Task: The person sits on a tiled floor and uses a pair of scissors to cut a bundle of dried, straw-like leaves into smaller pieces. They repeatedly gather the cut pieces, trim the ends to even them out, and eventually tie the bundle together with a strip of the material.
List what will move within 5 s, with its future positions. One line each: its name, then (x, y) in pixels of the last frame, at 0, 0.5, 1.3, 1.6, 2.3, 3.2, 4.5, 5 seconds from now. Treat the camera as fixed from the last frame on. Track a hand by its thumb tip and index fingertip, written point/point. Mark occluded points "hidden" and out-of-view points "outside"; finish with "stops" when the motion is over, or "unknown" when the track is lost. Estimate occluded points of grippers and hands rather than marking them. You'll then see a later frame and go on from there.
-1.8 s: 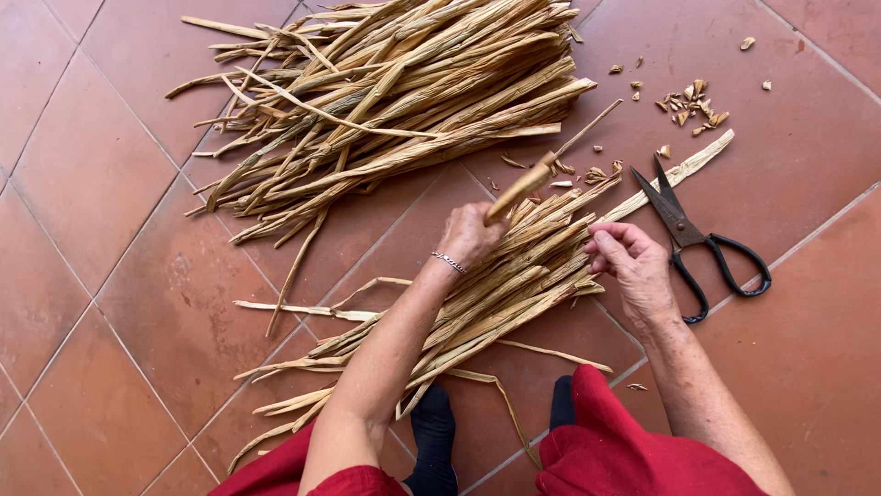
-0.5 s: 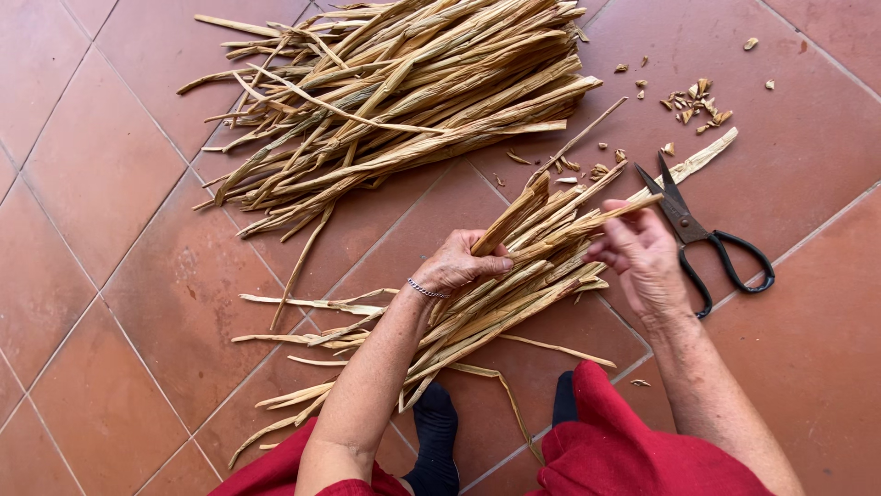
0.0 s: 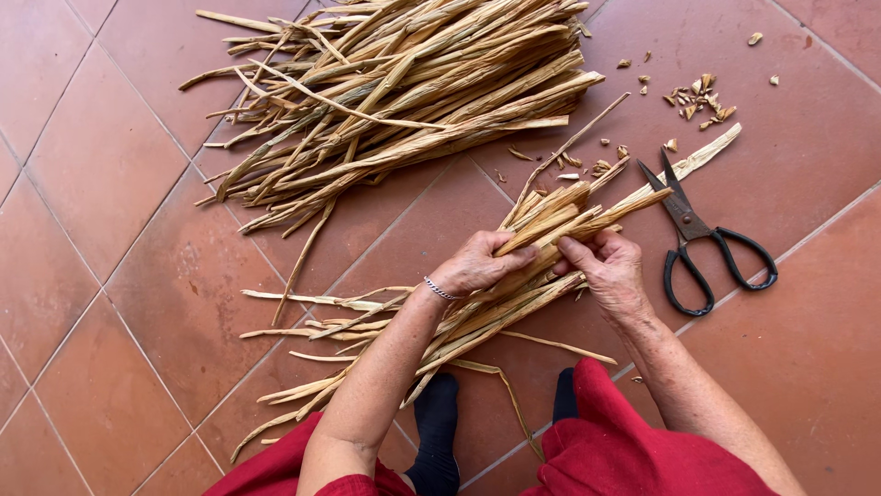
black-handled scissors: (692, 229) (692, 229) (692, 229) (692, 229) (690, 234) (664, 261) (616, 271) (651, 267)
bundle of dried leaves: (496, 262) (456, 258) (475, 296) (489, 291) (487, 267) (494, 258) (494, 262) (482, 283)
left hand: (535, 254)/(534, 258) (495, 244)/(477, 230) (514, 298)/(519, 290) (529, 296)/(535, 282) (522, 241)/(521, 236) (522, 238)/(520, 237) (520, 244)/(519, 234) (526, 285)/(523, 269)
right hand: (567, 243)/(564, 238) (601, 256)/(613, 251) (584, 263)/(581, 236) (578, 263)/(572, 240) (679, 287)/(704, 260) (659, 293)/(652, 253) (622, 287)/(595, 273) (655, 278)/(632, 266)

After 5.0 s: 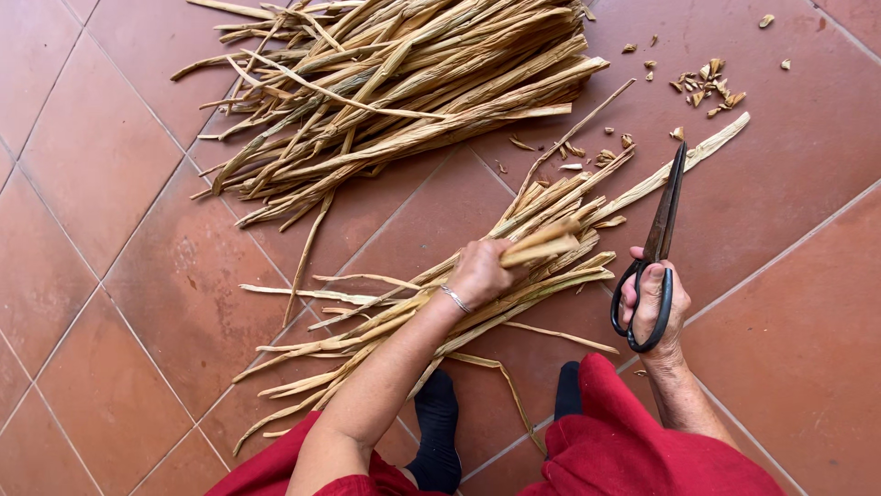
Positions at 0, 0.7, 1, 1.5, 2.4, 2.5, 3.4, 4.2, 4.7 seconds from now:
black-handled scissors: (654, 255) (567, 277) (567, 277) (602, 266) (630, 257) (628, 255) (604, 267) (614, 265) (590, 267)
bundle of dried leaves: (482, 273) (483, 246) (487, 250) (487, 257) (472, 246) (472, 249) (494, 252) (487, 228) (491, 248)
left hand: (526, 275)/(523, 259) (518, 227)/(518, 221) (522, 231)/(523, 225) (520, 239)/(519, 225) (510, 238)/(513, 221) (510, 244)/(512, 225) (533, 242)/(531, 243) (521, 220)/(511, 207) (534, 245)/(524, 222)
right hand: (657, 266)/(634, 254) (573, 305)/(560, 263) (569, 303)/(561, 269) (608, 281)/(581, 268) (638, 259)/(609, 248) (636, 259)/(609, 244) (604, 278)/(577, 268) (612, 270)/(597, 260) (586, 278)/(573, 259)

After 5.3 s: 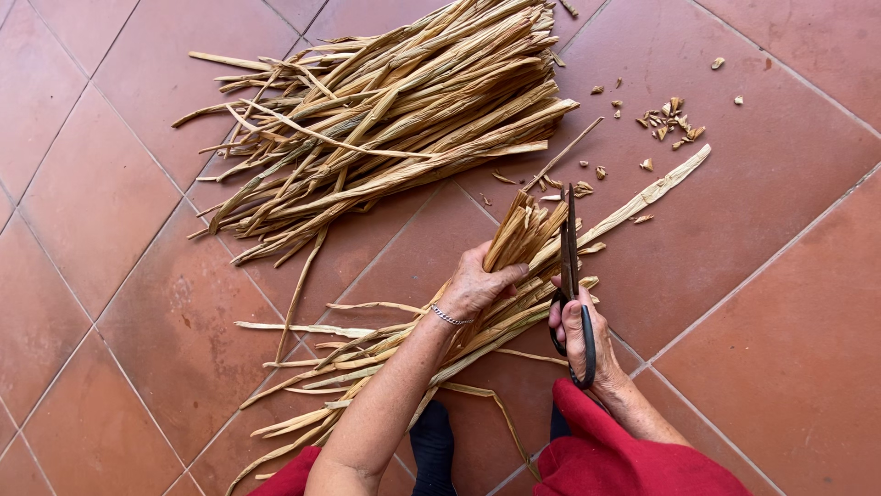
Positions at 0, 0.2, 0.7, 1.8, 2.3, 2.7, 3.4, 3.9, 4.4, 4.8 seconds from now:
black-handled scissors: (570, 288) (567, 288) (568, 290) (568, 291) (570, 290) (590, 284) (520, 327) (520, 335) (522, 336) (562, 305)
bundle of dried leaves: (489, 276) (488, 276) (488, 279) (473, 276) (474, 278) (470, 274) (242, 172) (352, 74) (398, 78) (400, 87)
left hand: (526, 267)/(522, 253) (526, 266)/(521, 253) (527, 271)/(525, 257) (508, 267)/(507, 254) (511, 271)/(512, 258) (504, 266)/(503, 250) (275, 124)/(268, 114) (391, 30)/(400, 10) (507, 107)/(460, 19) (490, 184)/(483, 183)
right hand: (574, 306)/(559, 278) (569, 308)/(556, 277) (570, 300)/(549, 300) (570, 306)/(558, 280) (569, 303)/(558, 286) (590, 296)/(570, 291) (534, 333)/(513, 347) (526, 341)/(516, 357) (524, 344)/(515, 352) (559, 318)/(547, 314)

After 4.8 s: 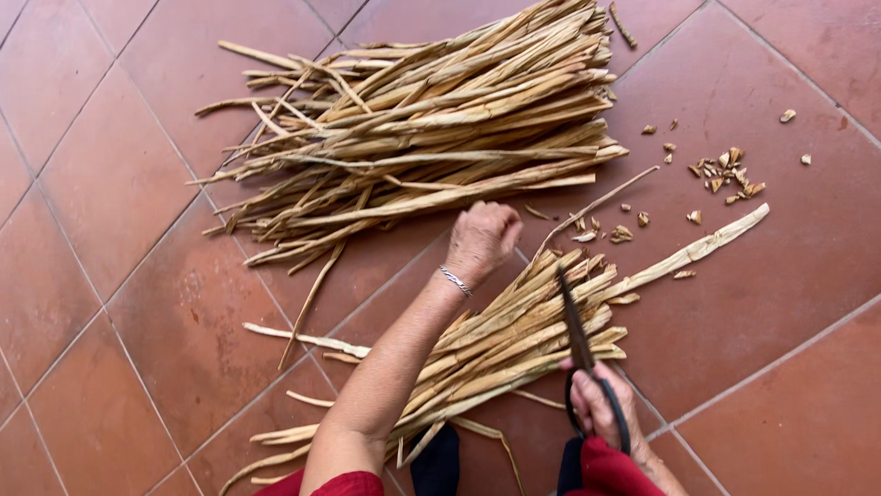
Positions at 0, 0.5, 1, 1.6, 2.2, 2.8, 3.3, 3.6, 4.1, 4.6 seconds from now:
small bundle of dried leaves: hidden hidden hidden hidden (420, 343) (466, 325) (499, 334) stops
thin dried leaf strand: (562, 227) (481, 230) (406, 302) (431, 322) hidden hidden hidden hidden hidden hidden
left hand: (521, 227)/(513, 225) (477, 215)/(475, 210) (399, 301)/(399, 316) (502, 285)/(501, 285) (452, 341)/(442, 326) (503, 296)/(503, 285) (541, 311)/(536, 311) (541, 311)/(532, 316) (541, 314)/(534, 320) (541, 315)/(539, 309)
right hand: (580, 376)/(566, 367) (585, 390)/(567, 381) (583, 385)/(563, 376) (585, 382)/(564, 357) (580, 380)/(558, 366) (574, 381)/(556, 353) (572, 382)/(555, 360) (571, 380)/(553, 368) (582, 378)/(557, 366) (578, 383)/(554, 356)

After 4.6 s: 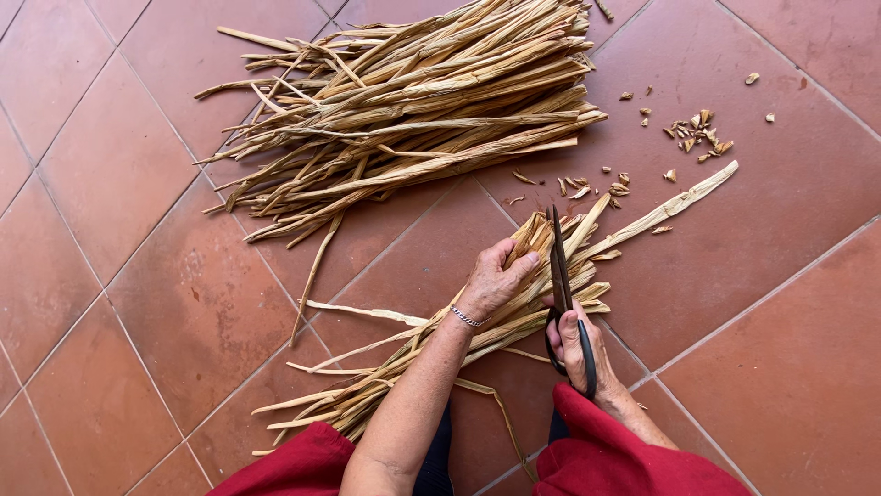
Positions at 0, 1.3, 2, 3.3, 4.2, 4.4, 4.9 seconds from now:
black-handled scissors: (563, 303) (629, 270) (579, 294) (550, 317) (552, 312) (555, 307) (617, 293)
small bundle of dried leaves: (496, 280) (509, 301) (489, 281) (501, 290) (502, 293) (504, 296) (504, 285)
left hand: (535, 257)/(533, 255) (563, 308)/(553, 284) (515, 250)/(521, 243) (511, 250)/(515, 247) (520, 256)/(525, 255) (526, 264)/(532, 257) (542, 264)/(522, 241)
right hand: (570, 312)/(548, 298) (582, 290)/(602, 256) (558, 308)/(563, 286) (540, 332)/(548, 303) (547, 324)/(544, 312) (553, 321)/(551, 302) (627, 298)/(594, 293)

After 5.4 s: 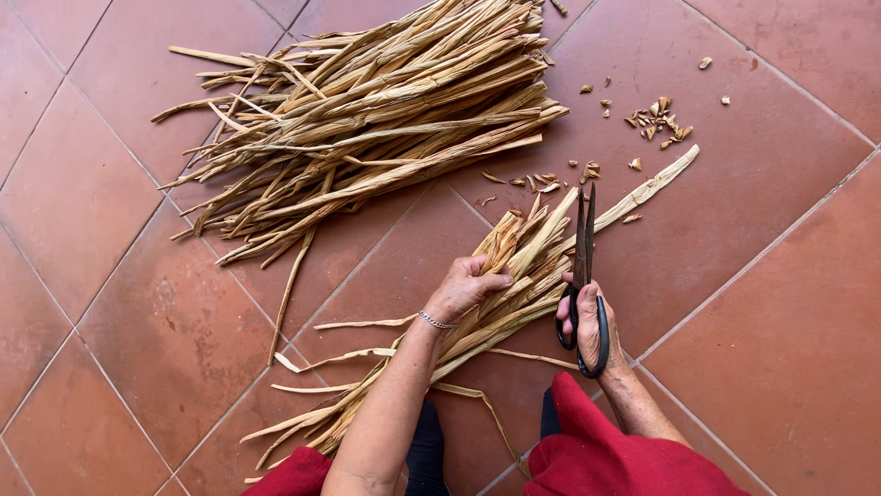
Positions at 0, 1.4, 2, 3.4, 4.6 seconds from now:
black-handled scissors: (581, 280) (567, 291) (573, 288) (566, 296) (585, 284)
small bundle of dried leaves: (478, 282) (474, 279) (447, 266) (472, 280) (452, 271)
long dried leaf strand: hidden hidden (476, 271) (334, 265) (334, 265)
left hand: (508, 280)/(507, 277) (514, 259)/(513, 254) (484, 241)/(488, 231) (515, 260)/(513, 265) (484, 246)/(486, 238)
right hand: (592, 286)/(566, 277) (576, 307)/(552, 285) (584, 300)/(556, 286) (567, 303)/(550, 292) (567, 295)/(579, 280)

